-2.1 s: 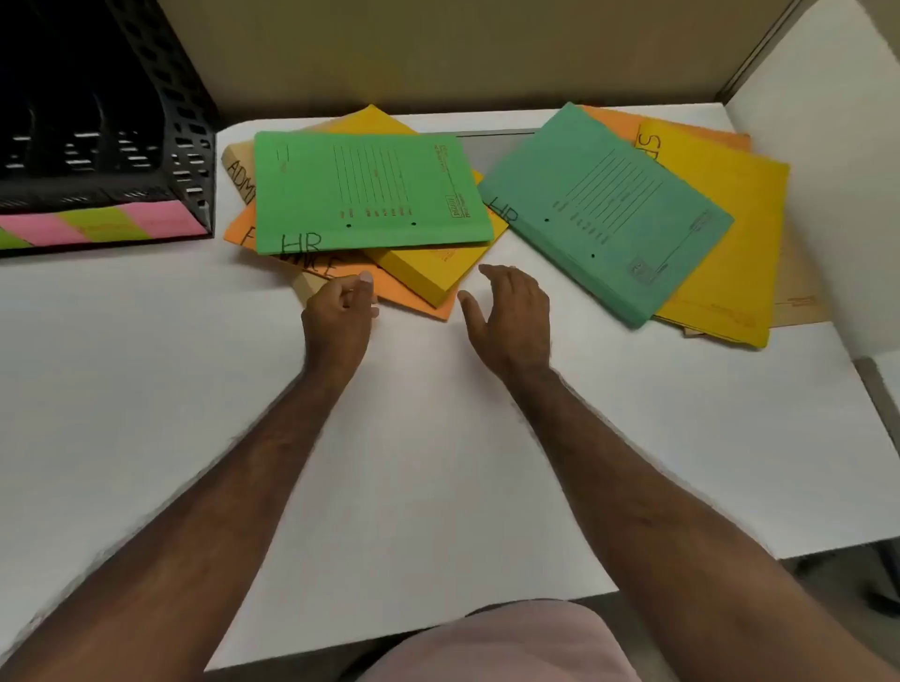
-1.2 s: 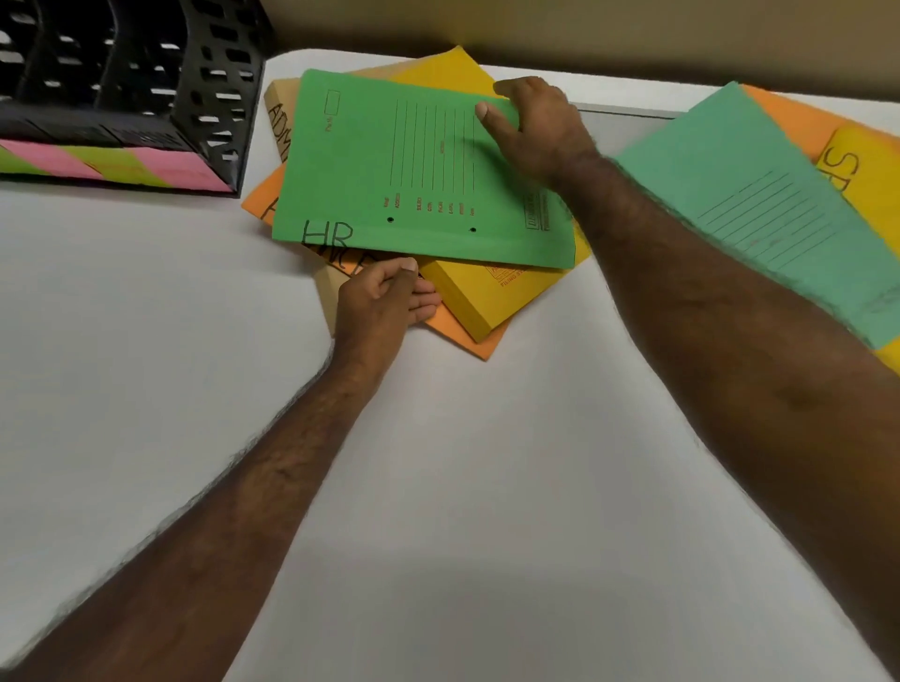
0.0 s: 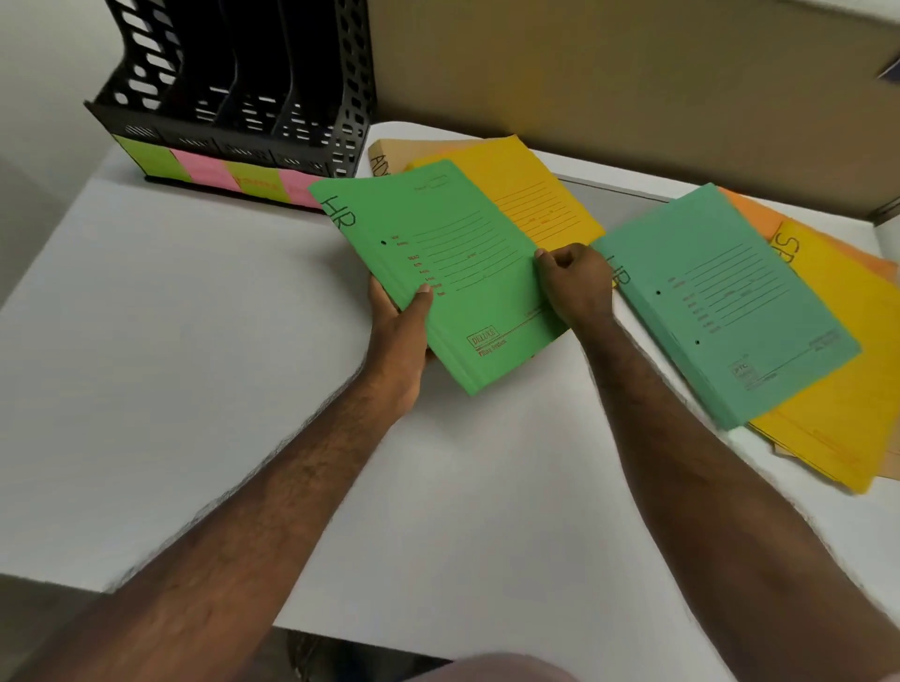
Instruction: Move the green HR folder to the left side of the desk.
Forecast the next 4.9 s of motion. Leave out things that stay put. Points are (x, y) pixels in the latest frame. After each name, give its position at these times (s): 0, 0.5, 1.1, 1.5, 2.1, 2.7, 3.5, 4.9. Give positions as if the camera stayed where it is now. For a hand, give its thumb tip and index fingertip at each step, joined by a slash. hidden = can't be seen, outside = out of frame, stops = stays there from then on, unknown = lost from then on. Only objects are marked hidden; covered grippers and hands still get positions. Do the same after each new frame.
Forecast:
bright green HR folder: (443, 267) (300, 349) (181, 490) (212, 457) (184, 413) (85, 415) (108, 399) (117, 380)
left hand: (420, 296)/(391, 265) (257, 429)/(224, 383) (52, 607)/(65, 537) (65, 537)/(90, 473) (17, 453)/(41, 417) outside outside outside
right hand: (539, 250)/(544, 270) (418, 336)/(432, 350) (286, 510)/(314, 515) (310, 470)/(342, 509) (262, 394)/(282, 389) (125, 407)/(156, 385) (85, 415)/(120, 384) (110, 469)/(188, 428)

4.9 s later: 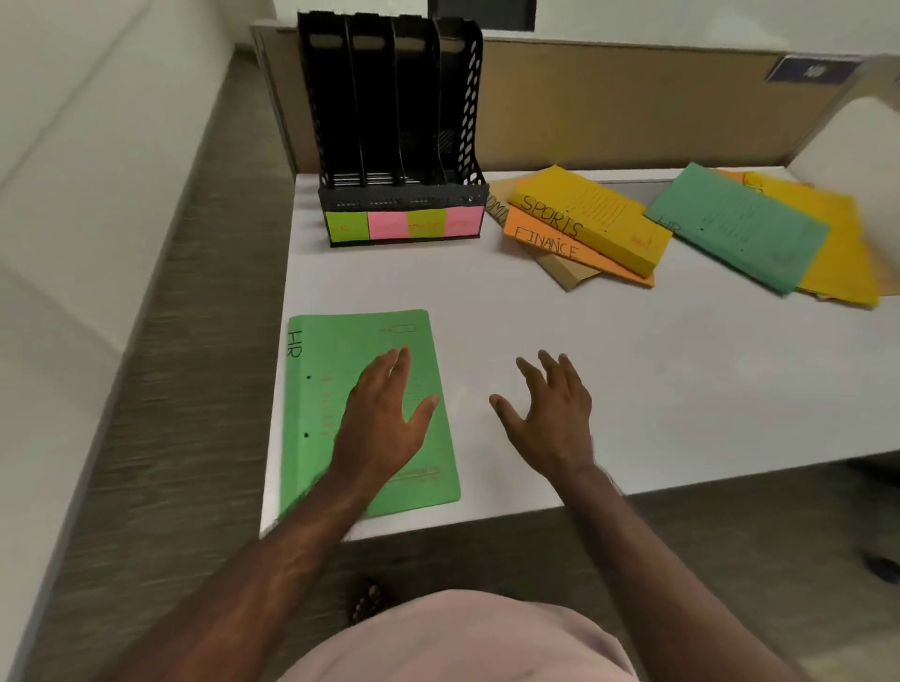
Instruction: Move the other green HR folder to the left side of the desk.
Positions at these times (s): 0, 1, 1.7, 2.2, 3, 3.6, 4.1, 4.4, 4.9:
teal green HR folder: (738, 225) (738, 225) (738, 225) (738, 225) (738, 225) (738, 225) (721, 235) (727, 245) (752, 246)
left hand: (434, 396)/(400, 346) (762, 447)/(730, 391) (782, 377)/(756, 336) (778, 332)/(750, 298) (778, 268)/(744, 249) (758, 252)/(723, 261) (762, 245)/(754, 247) (766, 260)/(737, 255) (782, 266)/(744, 248)
right hand: (495, 395)/(525, 358) (817, 469)/(861, 456) (836, 401)/(883, 401) (829, 338)/(864, 329) (815, 253)/(831, 243) (794, 218)/(813, 205) (805, 214)/(819, 212) (821, 219)/(831, 223) (860, 237)/(875, 240)

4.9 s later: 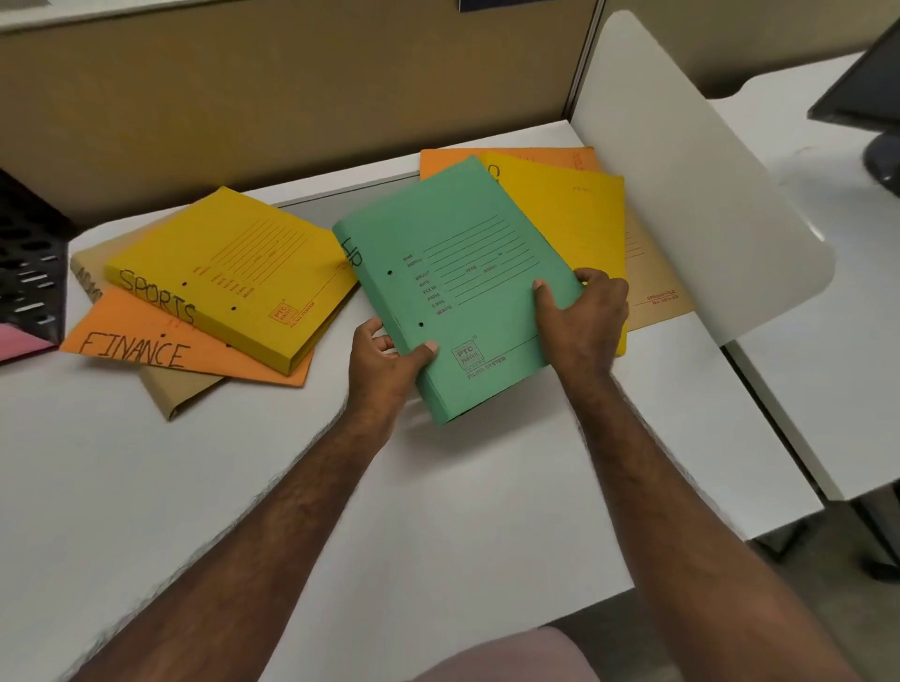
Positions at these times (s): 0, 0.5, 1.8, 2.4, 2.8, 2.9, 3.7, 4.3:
teal green HR folder: (457, 284) (386, 346) (129, 518) (23, 576) outside outside outside outside
left hand: (430, 350)/(389, 322) (329, 451)/(263, 387) outside outside outside outside outside outside
right hand: (544, 282)/(580, 276) (469, 390)/(517, 375) (173, 513)/(192, 479) (40, 560)/(69, 529) outside outside outside outside

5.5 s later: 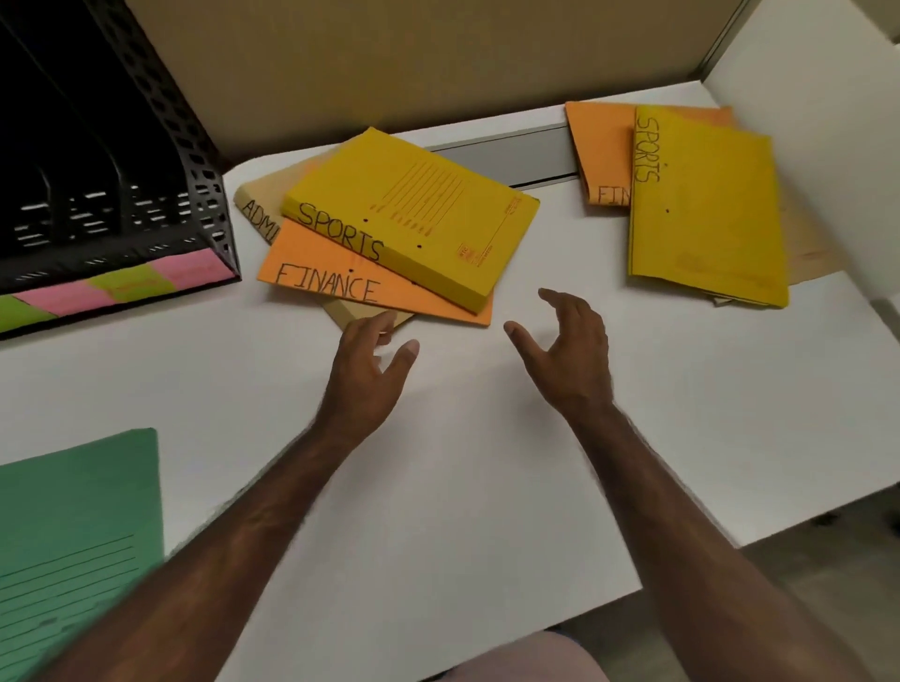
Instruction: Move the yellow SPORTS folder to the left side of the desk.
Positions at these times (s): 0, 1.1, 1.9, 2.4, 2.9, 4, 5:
yellow SPORTS folder: (415, 215) (410, 220) (430, 231) (415, 273) (402, 379) (359, 487) (347, 481)
left hand: (413, 346)/(396, 317) (418, 255)/(423, 269) (426, 268)/(408, 269) (379, 339)/(351, 317) (299, 525)/(279, 469) (248, 651)/(238, 621) (239, 667)/(196, 626)
right hand: (512, 323)/(543, 295) (503, 202)/(528, 180) (521, 210)/(546, 222) (528, 281)/(548, 289) (474, 412)/(505, 369) (393, 536)/(430, 476) (376, 556)/(418, 494)

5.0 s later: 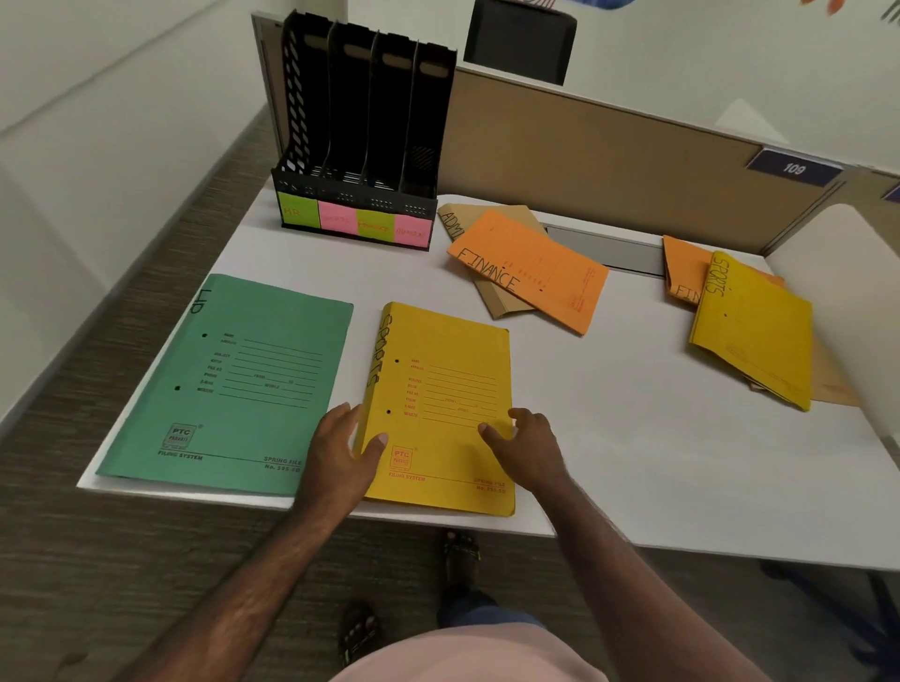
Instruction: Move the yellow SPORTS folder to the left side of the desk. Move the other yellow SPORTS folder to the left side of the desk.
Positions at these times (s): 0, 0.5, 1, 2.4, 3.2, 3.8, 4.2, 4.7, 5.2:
yellow SPORTS folder: (439, 408) (409, 390) stops
left hand: (382, 438)/(357, 410) (472, 449)/(446, 395) (638, 489)/(620, 420) (767, 487)/(749, 426) (753, 378)/(729, 349) (732, 339)/(694, 315) (735, 332)/(696, 317) (737, 333)/(716, 332) (720, 345)/(703, 340)
right hand: (480, 422)/(511, 409) (529, 452)/(560, 424) (680, 499)/(707, 477) (797, 495)/(829, 488) (798, 407)/(818, 404) (801, 371)/(817, 366) (800, 360)/(815, 358) (800, 355)/(813, 355) (794, 355)/(806, 354)

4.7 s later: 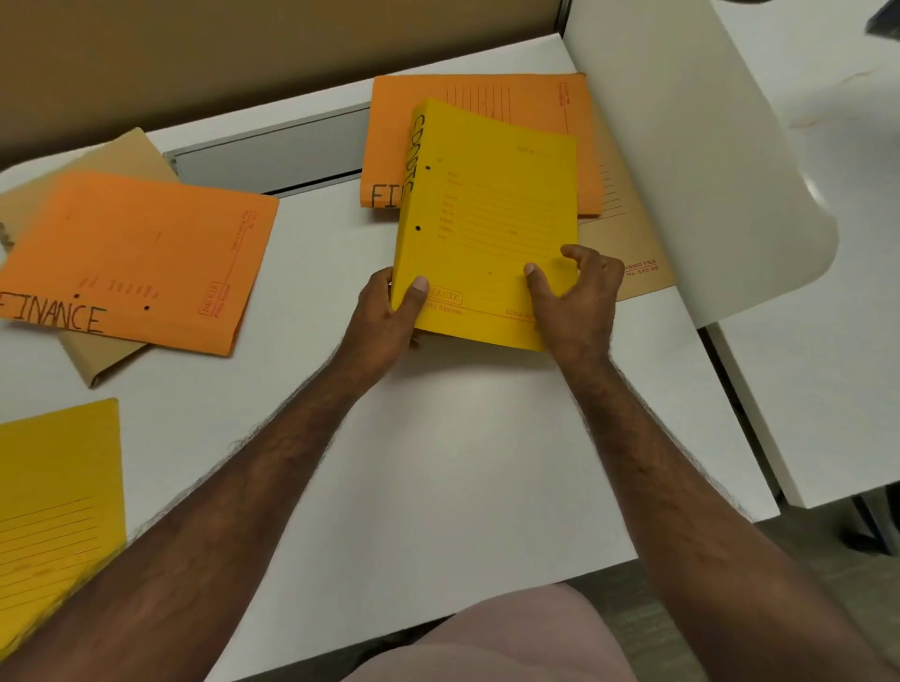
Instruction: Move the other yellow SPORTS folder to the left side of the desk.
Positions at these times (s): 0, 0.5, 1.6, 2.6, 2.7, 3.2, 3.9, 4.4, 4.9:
yellow SPORTS folder: (489, 225) (381, 291) (88, 565) outside outside outside outside outside outside
left hand: (414, 280)/(406, 274) (289, 387)/(287, 369) outside outside outside outside outside outside outside
right hand: (531, 268)/(565, 250) (449, 330)/(488, 303) (144, 566)/(212, 488) (40, 577)/(103, 512) (37, 587)/(102, 523) (29, 619)/(100, 552) (20, 648)/(87, 575) outside/(42, 608) (73, 672)/(116, 587)

